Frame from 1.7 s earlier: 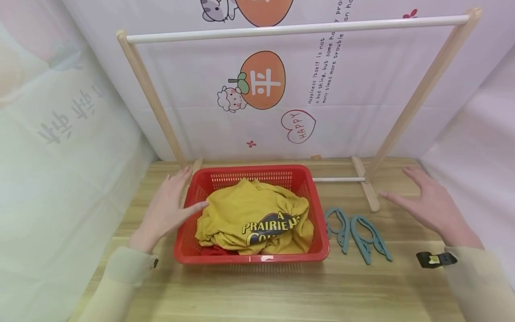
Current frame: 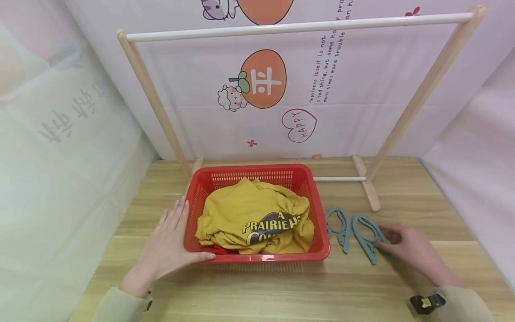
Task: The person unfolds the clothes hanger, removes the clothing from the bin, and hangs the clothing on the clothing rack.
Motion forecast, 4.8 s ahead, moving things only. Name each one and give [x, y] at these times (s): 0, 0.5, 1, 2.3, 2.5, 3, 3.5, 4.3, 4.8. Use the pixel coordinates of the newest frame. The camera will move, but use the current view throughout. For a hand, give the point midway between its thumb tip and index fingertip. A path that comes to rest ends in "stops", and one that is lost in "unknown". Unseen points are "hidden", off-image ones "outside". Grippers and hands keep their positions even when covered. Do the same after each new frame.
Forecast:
teal folding clothes hanger: [367, 234] [367, 234] [367, 231] [349, 194] [344, 191] [332, 189] [317, 193] [290, 209] [286, 205]
right hand: [380, 236] [381, 237] [383, 232] [365, 197] [361, 196] [347, 193] [332, 194] [307, 208] [297, 204]

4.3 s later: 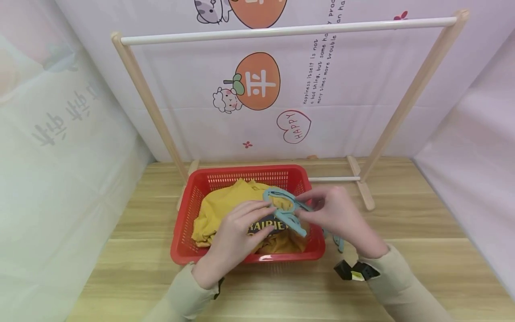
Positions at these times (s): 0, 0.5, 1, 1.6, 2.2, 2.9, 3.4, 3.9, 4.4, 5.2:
teal folding clothes hanger: [285, 208] [281, 205] [278, 206] [279, 208] [279, 205] [276, 193] [269, 180] [268, 167] stops
left hand: [280, 219] [276, 211] [272, 205] [276, 208] [267, 201] [243, 186] [233, 177] [231, 175] [237, 179] [239, 180]
right hand: [302, 207] [292, 203] [294, 202] [291, 204] [307, 194] [326, 182] [328, 179] [322, 181] [318, 179] [317, 177]

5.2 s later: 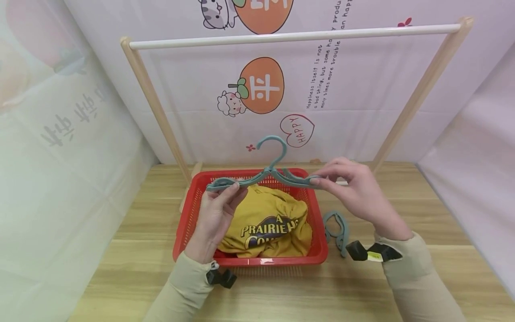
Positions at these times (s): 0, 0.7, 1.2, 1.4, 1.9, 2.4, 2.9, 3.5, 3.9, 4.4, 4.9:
teal folding clothes hanger: [269, 170] [255, 160] [252, 155] [251, 153] [250, 154] [253, 157] [255, 158] [261, 162] [262, 167] [266, 164] [281, 145]
left hand: [242, 182] [228, 173] [225, 171] [225, 171] [224, 172] [227, 173] [229, 173] [231, 179] [231, 181] [224, 173] [211, 162]
right hand: [319, 181] [338, 170] [337, 172] [336, 171] [333, 172] [333, 167] [328, 176] [336, 180] [336, 183] [337, 182] [348, 173]

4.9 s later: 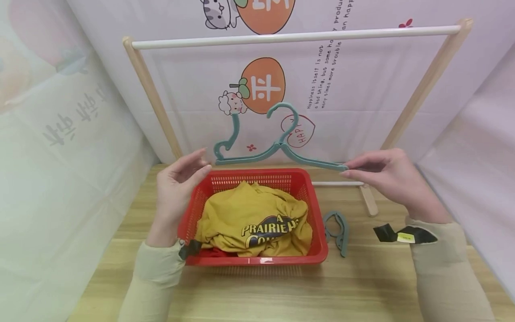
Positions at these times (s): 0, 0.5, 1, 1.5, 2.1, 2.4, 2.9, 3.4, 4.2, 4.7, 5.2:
teal folding clothes hanger: [282, 145] [270, 163] [284, 145] [292, 134] [290, 145] [300, 151] [310, 160] [318, 163] [324, 166] [324, 168] [329, 168]
left hand: [212, 161] [229, 165] [205, 155] [205, 161] [204, 165] [214, 168] [229, 178] [225, 169] [240, 179] [246, 188] [240, 186]
right hand: [348, 173] [342, 182] [354, 173] [358, 167] [335, 174] [317, 168] [316, 162] [324, 164] [330, 168] [331, 169] [335, 169]

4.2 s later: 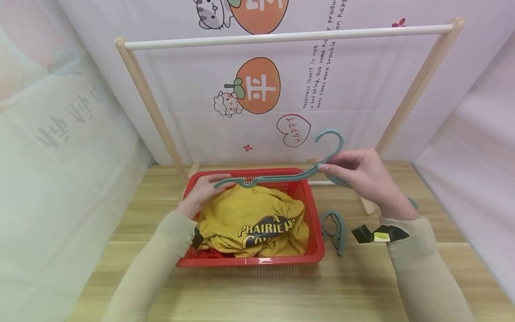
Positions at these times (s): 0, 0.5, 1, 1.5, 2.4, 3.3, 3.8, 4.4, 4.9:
teal folding clothes hanger: [320, 165] [320, 168] [325, 167] [334, 162] [341, 163] [327, 165] [306, 170] [309, 165] [300, 170]
left hand: [236, 179] [243, 189] [237, 187] [231, 171] [232, 172] [240, 173] [251, 175] [249, 175] [255, 170]
right hand: [326, 167] [326, 169] [331, 168] [341, 163] [347, 164] [334, 168] [313, 172] [315, 166] [308, 171]

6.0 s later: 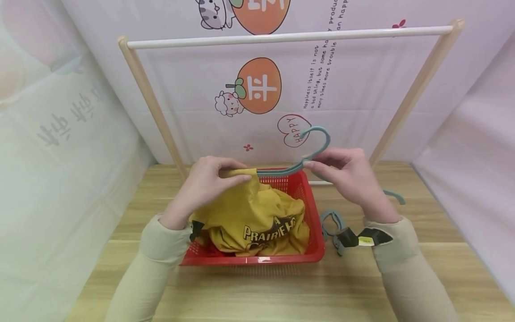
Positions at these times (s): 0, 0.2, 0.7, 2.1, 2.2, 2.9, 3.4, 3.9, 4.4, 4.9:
teal folding clothes hanger: [305, 162] [307, 161] [293, 169] [293, 166] [290, 166] [288, 165] [268, 150] stops
left hand: [255, 174] [256, 175] [278, 180] [277, 177] [280, 176] [283, 173] [264, 159] stops
right hand: [312, 163] [314, 162] [300, 170] [301, 166] [299, 166] [296, 169] [307, 176] [283, 177] [273, 187] [277, 192]

